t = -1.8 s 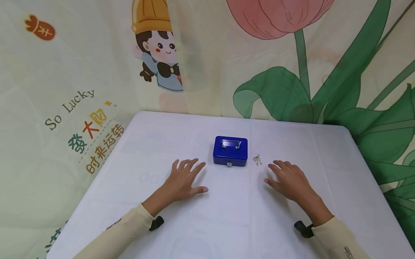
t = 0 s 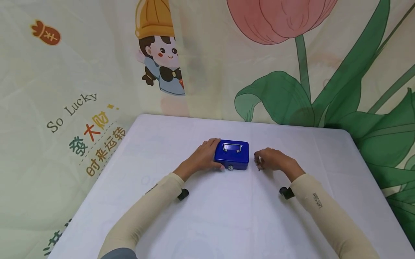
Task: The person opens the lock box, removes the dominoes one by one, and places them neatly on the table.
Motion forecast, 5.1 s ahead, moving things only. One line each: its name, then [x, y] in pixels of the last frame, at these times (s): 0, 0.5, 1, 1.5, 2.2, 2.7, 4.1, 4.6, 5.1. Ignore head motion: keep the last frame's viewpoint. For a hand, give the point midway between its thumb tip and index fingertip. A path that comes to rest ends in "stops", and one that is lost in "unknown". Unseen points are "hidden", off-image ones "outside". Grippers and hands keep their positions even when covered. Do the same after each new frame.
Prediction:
small silver keys on a ring: [259, 163] [259, 166] [260, 167] [261, 169] [247, 174] [235, 173] [230, 171] stops
right hand: [246, 165] [247, 167] [249, 170] [250, 172] [238, 175] [225, 177] [219, 176] [218, 176] [218, 173]

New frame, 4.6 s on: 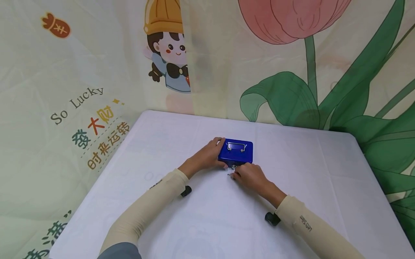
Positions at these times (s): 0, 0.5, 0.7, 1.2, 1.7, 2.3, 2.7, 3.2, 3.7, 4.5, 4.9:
right hand: [222, 175] [221, 172] [221, 172] [221, 172] [222, 173] [226, 174] [225, 175] [225, 174] [234, 170] [238, 157] [237, 156]

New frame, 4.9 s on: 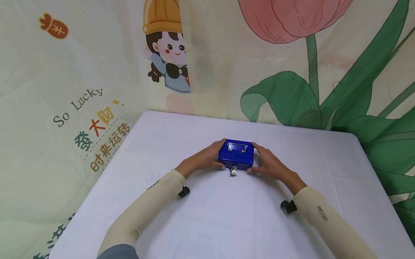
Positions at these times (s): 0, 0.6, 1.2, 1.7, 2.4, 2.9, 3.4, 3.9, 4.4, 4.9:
right hand: [238, 156] [238, 157] [237, 156] [238, 154] [241, 150] [241, 148] [242, 145] [240, 144] stops

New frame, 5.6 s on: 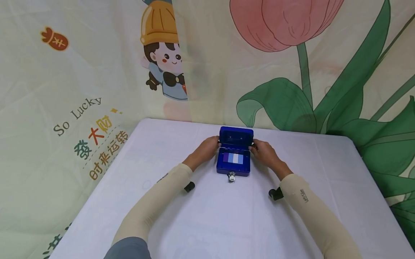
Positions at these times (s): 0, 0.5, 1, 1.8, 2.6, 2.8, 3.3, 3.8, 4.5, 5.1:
left hand: [210, 142] [210, 142] [208, 142] [212, 152] [218, 158] [217, 159] stops
right hand: [237, 145] [238, 146] [242, 147] [230, 151] [218, 157] [217, 157] [214, 158] [213, 159] [210, 162] [209, 162]

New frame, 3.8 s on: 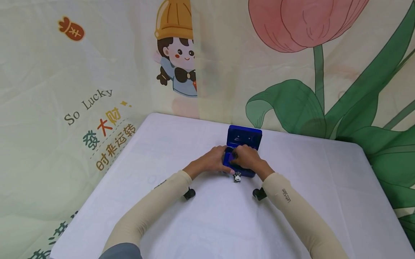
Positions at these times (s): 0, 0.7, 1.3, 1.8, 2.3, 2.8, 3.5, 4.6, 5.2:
purple domino: [231, 158] hidden hidden hidden [233, 156] [235, 156] [242, 157] [251, 158] [252, 159]
right hand: [220, 158] [217, 160] [215, 161] [215, 159] [218, 158] [222, 158] [229, 158] [237, 158] [239, 158]

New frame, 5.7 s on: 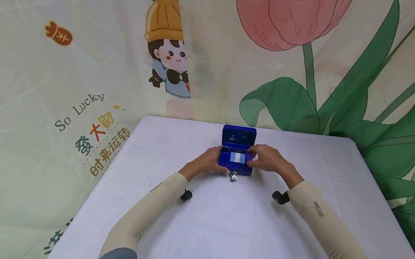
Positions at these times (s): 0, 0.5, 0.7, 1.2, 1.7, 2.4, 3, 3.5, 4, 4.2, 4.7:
purple domino: [249, 157] [250, 156] [251, 156] [256, 154] [259, 156] [261, 160] [261, 163] stops
right hand: [236, 158] [237, 157] [238, 158] [242, 156] [246, 158] [248, 162] [248, 164] stops

